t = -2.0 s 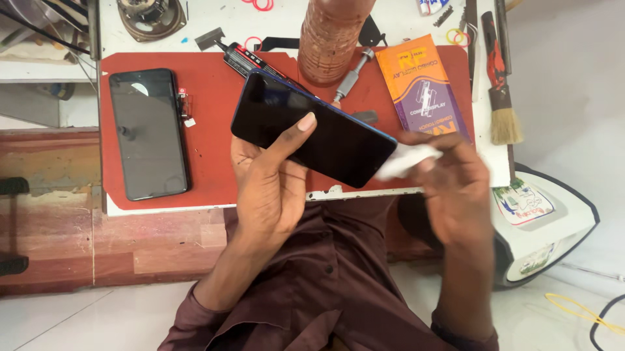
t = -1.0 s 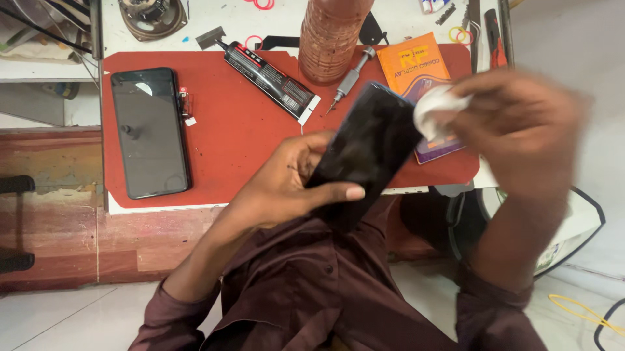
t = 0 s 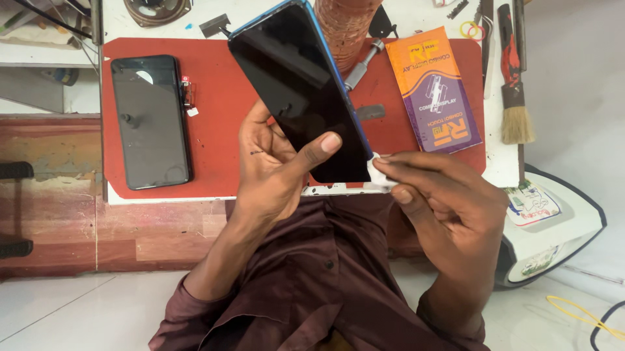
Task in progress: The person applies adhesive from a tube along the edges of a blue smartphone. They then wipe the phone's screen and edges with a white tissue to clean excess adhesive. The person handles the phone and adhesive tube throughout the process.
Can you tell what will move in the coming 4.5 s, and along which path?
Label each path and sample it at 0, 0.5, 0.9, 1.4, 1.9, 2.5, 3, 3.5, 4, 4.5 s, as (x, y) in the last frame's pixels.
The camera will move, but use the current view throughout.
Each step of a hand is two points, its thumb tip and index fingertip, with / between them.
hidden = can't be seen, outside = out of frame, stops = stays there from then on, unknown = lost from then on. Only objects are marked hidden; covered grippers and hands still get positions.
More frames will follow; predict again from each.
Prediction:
blue smartphone: (305, 96) (322, 127) (332, 137) (336, 132) (362, 137) (370, 149) (376, 138) (377, 141) (381, 145) (394, 174)
white tissue: (379, 174) (359, 159) (370, 184) (379, 194) (396, 211) (409, 164) (407, 206) (414, 215) (416, 190) (467, 160)
left hand: (334, 140)/(312, 97) (351, 167)/(333, 127) (353, 175)/(341, 139) (358, 175)/(350, 134) (375, 181)/(368, 142) (382, 189)/(375, 154) (386, 185)/(379, 147) (389, 194)/(384, 147) (394, 192)/(385, 150) (355, 196)/(380, 168)
right hand: (392, 187)/(395, 165) (364, 155)/(380, 145) (377, 179)/(386, 168) (384, 199)/(396, 185) (402, 207)/(421, 200) (415, 163)/(428, 156) (411, 205)/(431, 204) (415, 212)/(444, 206) (424, 188)/(443, 183) (473, 168)/(492, 150)

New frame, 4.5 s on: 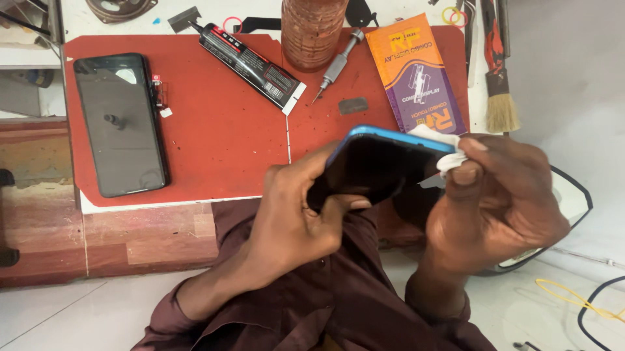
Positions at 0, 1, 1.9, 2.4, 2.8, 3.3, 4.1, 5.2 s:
blue smartphone: (376, 171) (350, 160) (355, 149) (359, 165) (359, 159) (370, 159) (337, 140) (361, 134)
white tissue: (447, 156) (397, 151) (402, 126) (410, 151) (405, 132) (417, 104) (329, 153) (353, 111)
left hand: (338, 194)/(362, 166) (349, 193)/(342, 166) (326, 176)/(331, 134) (324, 185)/(331, 158) (330, 185)/(334, 159) (365, 192)/(390, 111) (277, 152)/(346, 86) (318, 92)/(378, 84)
right hand: (453, 165)/(472, 144) (400, 152)/(416, 146) (414, 120)/(429, 102) (413, 140)/(429, 121) (410, 121)/(427, 108) (418, 118)/(447, 109) (351, 153)/(363, 155) (368, 126)/(362, 111)

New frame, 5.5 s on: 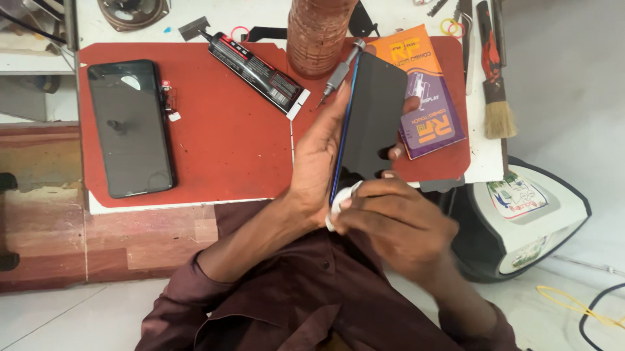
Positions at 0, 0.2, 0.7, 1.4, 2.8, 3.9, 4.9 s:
blue smartphone: (369, 127) (377, 140) (368, 124) (377, 163) (375, 194) (316, 148) (249, 94)
white tissue: (341, 203) (441, 151) (338, 182) (374, 126) (418, 140) (341, 101) (318, 144)
left hand: (335, 85)/(395, 88) (346, 95)/(413, 102) (318, 89)/(381, 75) (342, 111)/(388, 103) (370, 159)/(397, 138) (296, 117)/(299, 90) (195, 96)/(179, 53)
right hand: (350, 218)/(347, 212) (457, 139)/(453, 155) (340, 201)/(333, 188) (388, 139)/(383, 131) (422, 141)/(422, 135) (355, 114)/(365, 102) (323, 157)/(333, 150)

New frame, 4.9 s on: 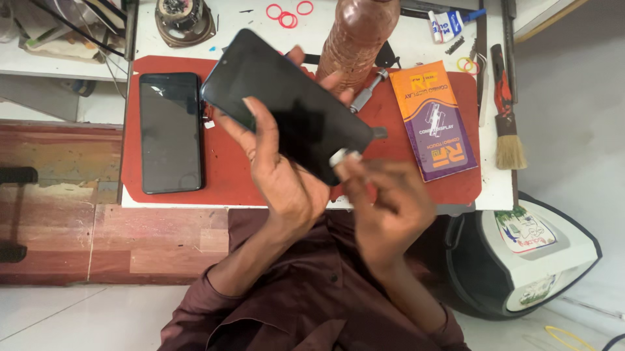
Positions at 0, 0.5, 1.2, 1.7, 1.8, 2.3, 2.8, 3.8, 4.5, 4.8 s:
blue smartphone: (288, 107) (281, 116) (326, 155) (356, 171) (362, 179) (358, 182) (356, 182) (366, 194) (349, 183) (349, 186)
white tissue: (343, 157) (324, 184) (354, 185) (335, 211) (368, 155) (372, 131) (355, 145) (413, 158) (426, 150) (423, 153)
left hand: (245, 105)/(230, 69) (236, 110)/(235, 69) (277, 131)/(300, 77) (324, 131)/(350, 93) (332, 137)/(361, 101) (330, 130)/(372, 103) (319, 130)/(366, 103) (377, 190)/(377, 130) (352, 168)/(348, 125) (352, 180)/(346, 144)
right hand: (346, 169)/(357, 164) (327, 190)/(327, 180) (370, 197)/(353, 192) (339, 225)/(333, 213) (378, 170)/(371, 156) (380, 143)/(380, 129) (370, 153)/(367, 141) (415, 144)/(416, 128) (431, 142)/(439, 124) (437, 143)/(447, 133)

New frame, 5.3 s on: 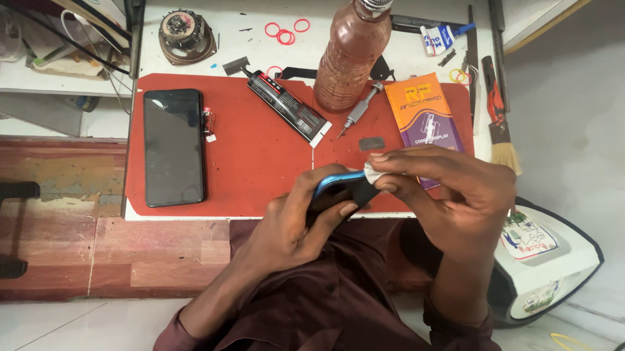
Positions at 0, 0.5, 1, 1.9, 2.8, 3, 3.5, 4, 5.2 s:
blue smartphone: (342, 193) (337, 192) (391, 211) (392, 210) (249, 185) (167, 170) (204, 177) (257, 191) (278, 217)
white tissue: (374, 173) (362, 176) (419, 201) (489, 186) (384, 147) (298, 163) (237, 158) stops
brownish plastic bottle: (352, 54) (352, 54) (352, 54) (352, 54) (352, 54) (352, 54) (336, 50) (263, 43) (189, 53)
left hand: (349, 206)/(339, 169) (343, 207)/(334, 172) (370, 205)/(390, 184) (373, 209)/(392, 188) (245, 184)/(232, 148) (129, 162)/(131, 139) (177, 158)/(176, 134) (252, 166)/(249, 140) (287, 193)/(292, 162)
right hand: (379, 175)/(391, 155) (370, 167)/(373, 156) (409, 196)/(428, 181) (505, 179)/(502, 168) (390, 134)/(378, 127) (291, 152)/(286, 138) (319, 69)/outside (245, 41)/outside (217, 88)/(201, 12)

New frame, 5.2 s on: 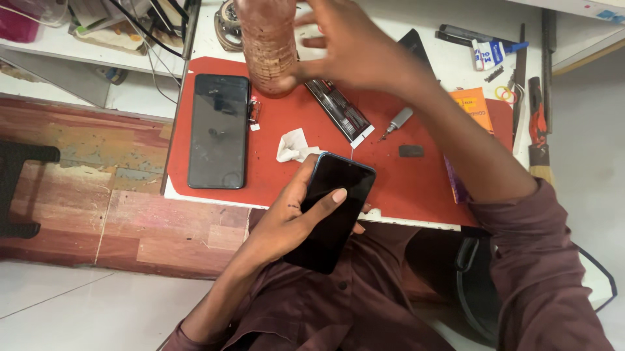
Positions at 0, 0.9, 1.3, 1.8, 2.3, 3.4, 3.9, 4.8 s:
blue smartphone: (327, 213) (314, 201) (320, 120) (364, 107) (340, 121) (348, 127) (331, 138) (285, 154)
brownish plastic bottle: (268, 41) (254, 72) stops
black and red adhesive tube: (340, 109) (425, 112) (376, 162) (396, 177) (385, 174) (371, 169) (359, 182) hidden
left hand: (343, 191)/(344, 161) (318, 176)/(320, 151) (317, 113)/(292, 57) (58, 128)/(75, 119) (208, 204)/(208, 206) (266, 229)/(265, 229) (262, 238)/(260, 233) (243, 166)/(228, 116)
right hand: (284, 79)/(282, 2) (421, 66)/outside (332, 143)/(339, 146) (376, 98)/(367, 109) (366, 103)/(357, 107) (365, 114)/(363, 129) (341, 126)/(337, 133) (317, 175)/(323, 150)

